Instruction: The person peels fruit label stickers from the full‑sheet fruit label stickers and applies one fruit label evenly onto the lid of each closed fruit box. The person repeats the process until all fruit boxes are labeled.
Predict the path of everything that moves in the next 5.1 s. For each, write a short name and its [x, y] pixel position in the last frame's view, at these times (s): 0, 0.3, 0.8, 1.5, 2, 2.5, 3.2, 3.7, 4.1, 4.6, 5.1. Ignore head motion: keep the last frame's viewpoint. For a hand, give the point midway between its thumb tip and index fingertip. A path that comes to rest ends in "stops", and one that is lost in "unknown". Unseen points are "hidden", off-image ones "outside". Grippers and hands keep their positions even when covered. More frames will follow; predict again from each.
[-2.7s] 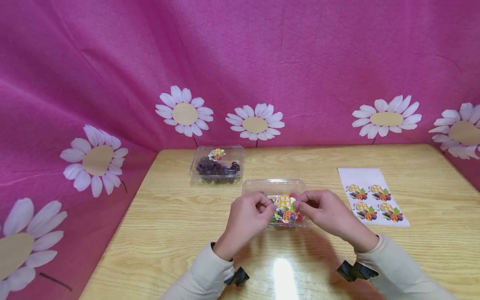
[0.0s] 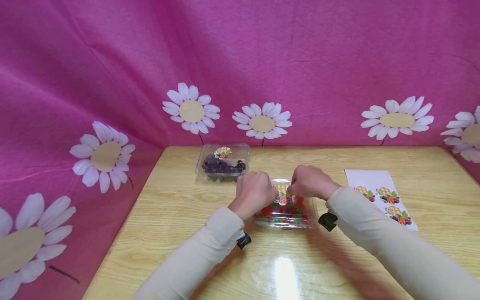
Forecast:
left hand: [268, 192] [268, 192] [270, 193] [269, 191] [269, 191] [269, 191] [270, 191] [270, 190] [269, 188] [268, 184] [281, 201]

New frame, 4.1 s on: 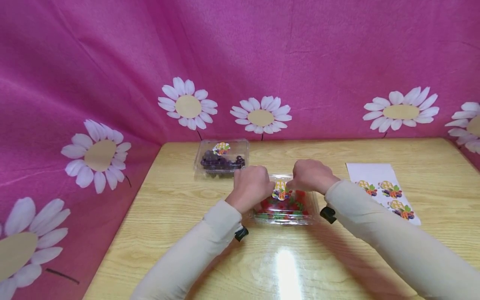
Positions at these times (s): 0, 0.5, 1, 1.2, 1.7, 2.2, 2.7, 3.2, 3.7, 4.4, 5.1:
left hand: [269, 185] [267, 181] [281, 198] [286, 200] [285, 202] [285, 202] [286, 201] [284, 203] [285, 204] [285, 206] [284, 202]

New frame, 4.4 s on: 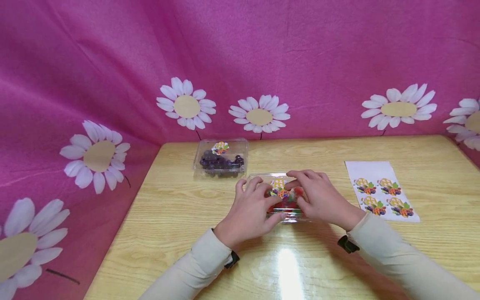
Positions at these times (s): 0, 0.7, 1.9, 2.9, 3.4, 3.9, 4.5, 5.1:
left hand: [284, 205] [283, 200] [283, 192] [279, 192] [279, 190] [249, 182] [232, 185] [246, 188]
right hand: [293, 182] [294, 184] [288, 180] [291, 178] [294, 181] [311, 181] [325, 186] [317, 193]

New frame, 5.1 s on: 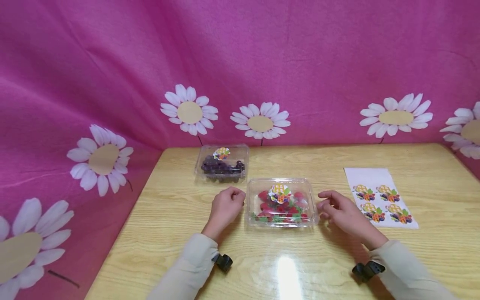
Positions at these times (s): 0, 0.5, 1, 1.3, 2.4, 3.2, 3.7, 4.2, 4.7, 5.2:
colorful fruit label sticker: [280, 194] [280, 194] [280, 195] [279, 194] [279, 196] [286, 194] [291, 191] [295, 184] [295, 174] [297, 167]
clear plastic box of strawberries: [281, 203] [280, 203] [281, 204] [280, 203] [280, 205] [286, 203] [291, 200] [296, 194] [297, 183] [299, 175]
left hand: [247, 192] [249, 197] [251, 198] [250, 198] [252, 200] [255, 198] [260, 195] [265, 189] [266, 182] [269, 176]
right hand: [317, 198] [313, 197] [311, 200] [311, 201] [312, 202] [319, 199] [323, 196] [327, 188] [326, 175] [327, 171]

